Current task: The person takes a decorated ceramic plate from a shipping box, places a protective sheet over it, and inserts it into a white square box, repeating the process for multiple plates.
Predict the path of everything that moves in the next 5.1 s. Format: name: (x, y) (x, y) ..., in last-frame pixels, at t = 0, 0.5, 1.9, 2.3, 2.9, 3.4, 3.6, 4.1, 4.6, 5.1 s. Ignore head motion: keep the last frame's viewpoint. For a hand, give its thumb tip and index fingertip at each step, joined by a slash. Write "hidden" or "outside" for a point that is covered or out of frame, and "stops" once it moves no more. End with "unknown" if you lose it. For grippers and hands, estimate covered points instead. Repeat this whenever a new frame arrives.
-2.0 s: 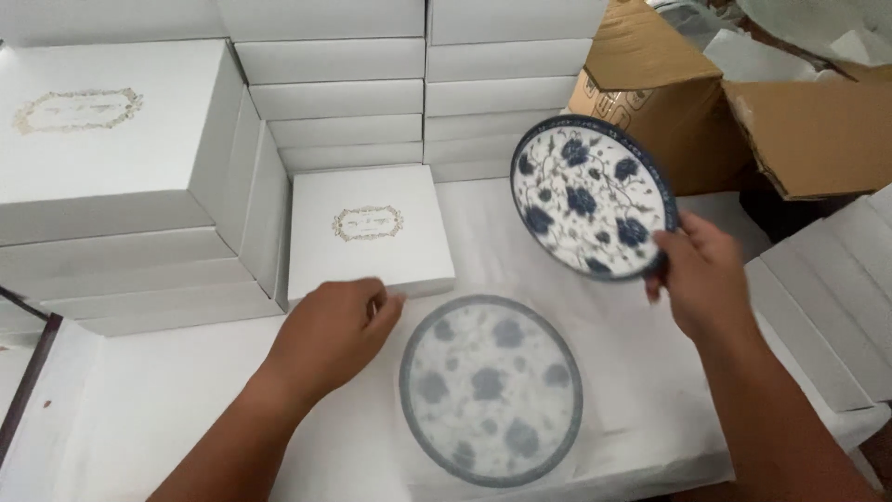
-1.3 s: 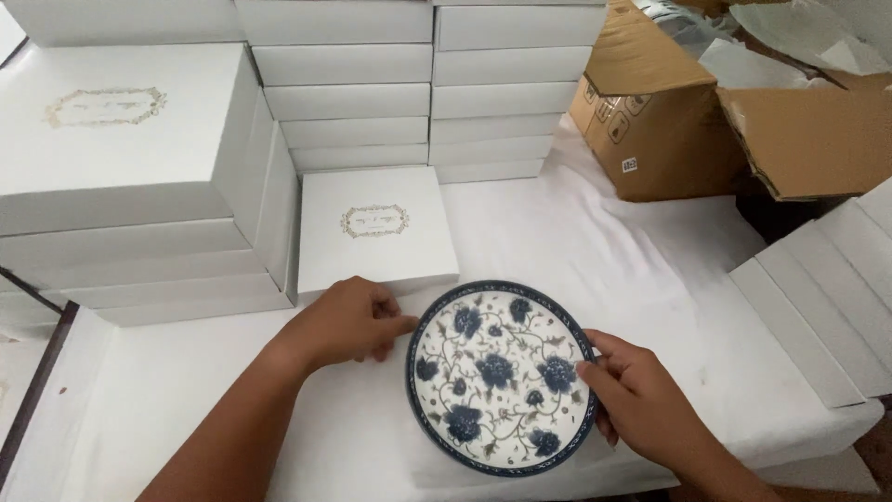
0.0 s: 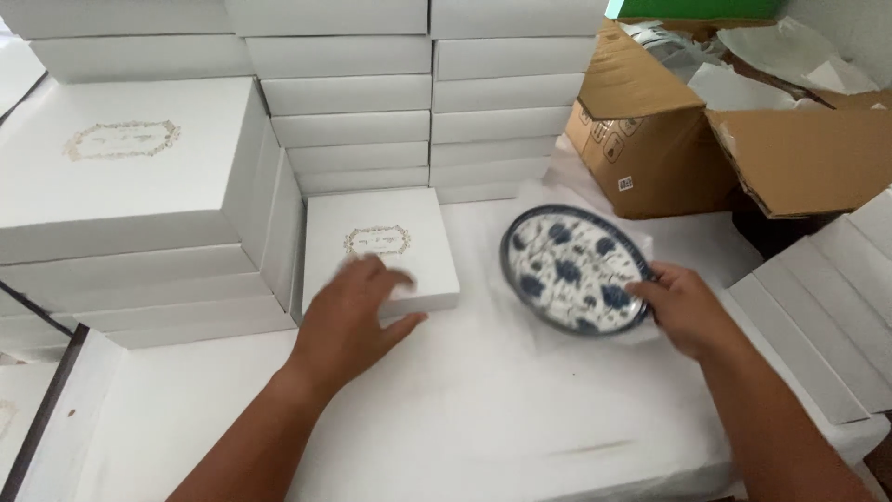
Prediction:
blue floral ceramic plate: (576, 269) (573, 261) (551, 275) stops
white square box with gold emblem: (379, 248) (406, 281) (423, 297) (404, 300) (399, 300) (432, 312) (425, 294) (460, 312) (460, 308) (463, 321)
left hand: (418, 318)/(412, 284) (423, 353)/(416, 301) (386, 309)/(342, 237) (382, 322)/(337, 243) (387, 321)/(336, 243) (393, 307)/(348, 262) (372, 296)/(340, 256) (304, 282)/(305, 270) (353, 307)/(324, 308) (342, 356)/(356, 340)
right hand: (619, 286)/(614, 285) (622, 276)/(623, 288) (481, 344)/(510, 307) (457, 318)/(466, 260) (446, 309)/(424, 275) (427, 286)/(429, 251) (434, 298)/(457, 207) (575, 320)/(603, 208) (530, 352)/(581, 268) (595, 295)/(559, 299)

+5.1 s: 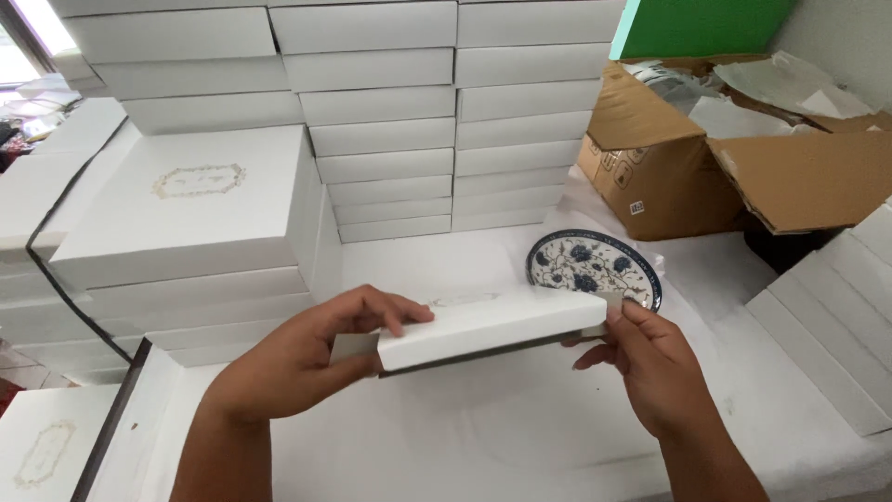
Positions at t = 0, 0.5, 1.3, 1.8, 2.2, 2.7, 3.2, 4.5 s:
blue floral ceramic plate: (594, 272) (593, 282) (673, 335) (638, 380) (613, 394) (612, 382) hidden (474, 276)
translucent white protective sheet: hidden (595, 291) (676, 332) (636, 388) (611, 400) (605, 404) (683, 294) hidden
white square box with gold emblem: (491, 328) (496, 346) (480, 289) (502, 299) (512, 318) (506, 328) (537, 335) (457, 257)
left hand: (386, 358)/(399, 342) (420, 394)/(442, 366) (444, 338)/(466, 300) (504, 372)/(516, 339) (522, 415)/(541, 371) (421, 286)/(389, 260) (463, 336)/(466, 309) (394, 391)/(409, 321)
right hand: (610, 307)/(577, 312) (646, 273)/(657, 294) (737, 369)/(745, 333) (705, 415)/(716, 365) (653, 391)/(652, 340) (632, 354)/(619, 331) (682, 310)/(640, 305) (524, 318)/(550, 187)

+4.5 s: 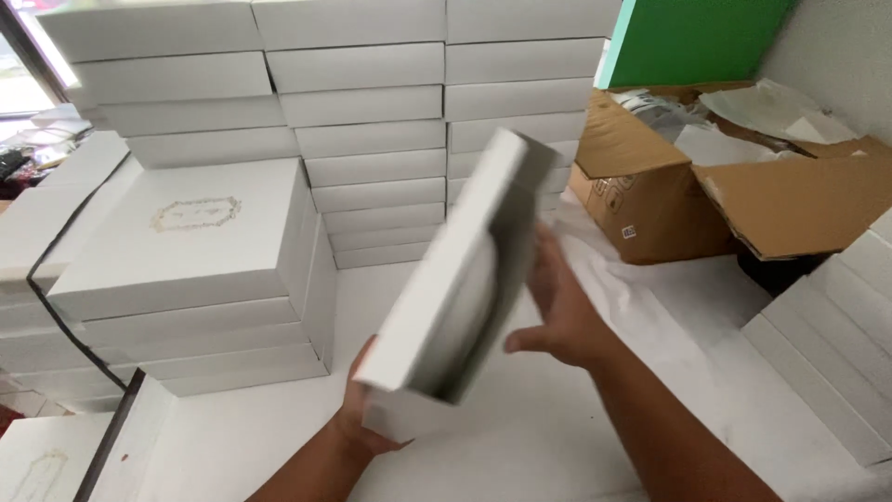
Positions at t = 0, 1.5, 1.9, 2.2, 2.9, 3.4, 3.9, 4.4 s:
blue floral ceramic plate: (467, 307) (444, 292) (447, 300) hidden hidden hidden hidden hidden
white square box with gold emblem: (453, 286) (446, 312) stops
left hand: (391, 421)/(407, 349) (384, 342)/(372, 302) (373, 338)/(348, 309) (369, 337)/(368, 303) (364, 336)/(365, 326) (411, 340)/(403, 314) (412, 338)/(407, 326) (412, 331)/(404, 315)
right hand: (519, 347)/(543, 217) (476, 338)/(512, 281) (519, 313)/(549, 267) (541, 304)/(529, 287) (552, 298)/(532, 289) (467, 332)/(484, 307) (481, 330)/(499, 310) (483, 319)/(496, 293)

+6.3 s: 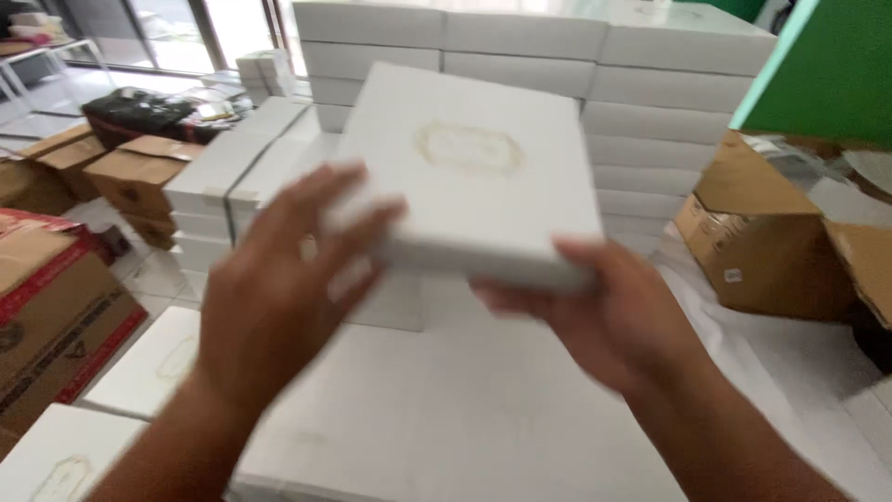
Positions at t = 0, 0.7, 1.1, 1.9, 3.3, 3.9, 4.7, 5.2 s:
white square box with gold emblem: (467, 174) (341, 165) stops
white square box with gold emblem: (67, 463) (67, 463) (67, 463) (67, 463) outside (240, 440) (541, 333) (543, 329)
left hand: (385, 250)/(388, 208) (290, 221)/(295, 171) (281, 199)/(293, 198) (277, 208)/(295, 218) outside (141, 388)/(145, 362) (501, 306)/(495, 279) (505, 413)/(520, 307)
right hand: (558, 249)/(513, 211) (422, 195)/(434, 186) (399, 218)/(415, 165) (392, 221)/(404, 171) (478, 335)/(477, 301) (516, 304)/(477, 290) (591, 298)/(601, 291) (585, 370)/(602, 305)

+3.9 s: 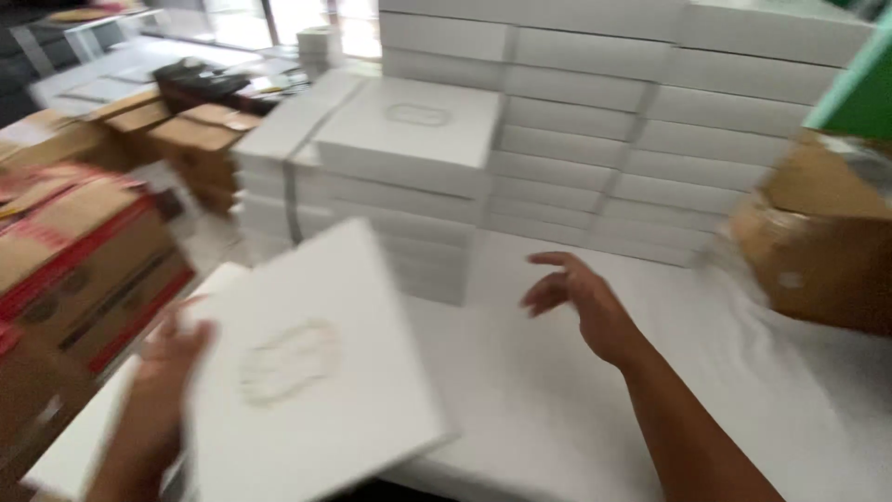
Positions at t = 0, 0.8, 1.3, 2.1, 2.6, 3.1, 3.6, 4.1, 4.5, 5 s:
white square box with gold emblem: (307, 370) (584, 312) (587, 307) (592, 290) (591, 290) (596, 294) (600, 295) (599, 299) (598, 295) (591, 306)
left hand: (221, 316)/(223, 295) (551, 279)/(546, 254) (548, 380)/(570, 281) (575, 320)/(540, 253) (581, 322)/(546, 253) (588, 341)/(573, 275) (587, 332)/(567, 282) (583, 318)/(566, 297) (571, 302)/(555, 280) (561, 275)/(563, 285)
right hand: (572, 272)/(530, 260) (641, 281)/(650, 278) (632, 348)/(654, 288) (630, 331)/(646, 286) (626, 324)/(636, 287) (621, 320)/(620, 294) (624, 325)/(622, 305) (626, 350)/(672, 288) (676, 301)/(660, 305) (671, 296)/(654, 304)

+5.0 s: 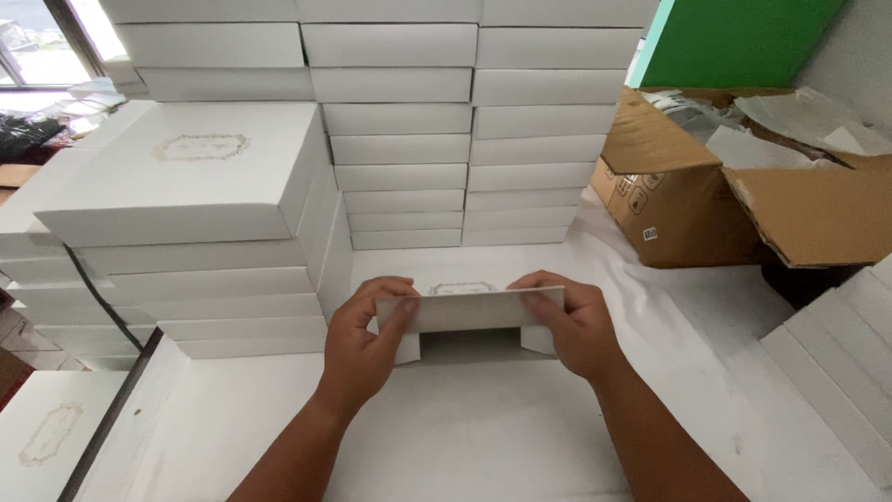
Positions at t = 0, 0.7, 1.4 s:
white square box with gold emblem: (467, 314) (441, 288) (470, 335)
left hand: (411, 300)/(417, 309) (417, 316)/(388, 277) (395, 348)/(411, 303)
right hand: (529, 291)/(516, 303) (520, 302)/(550, 267) (646, 230)/(648, 228)

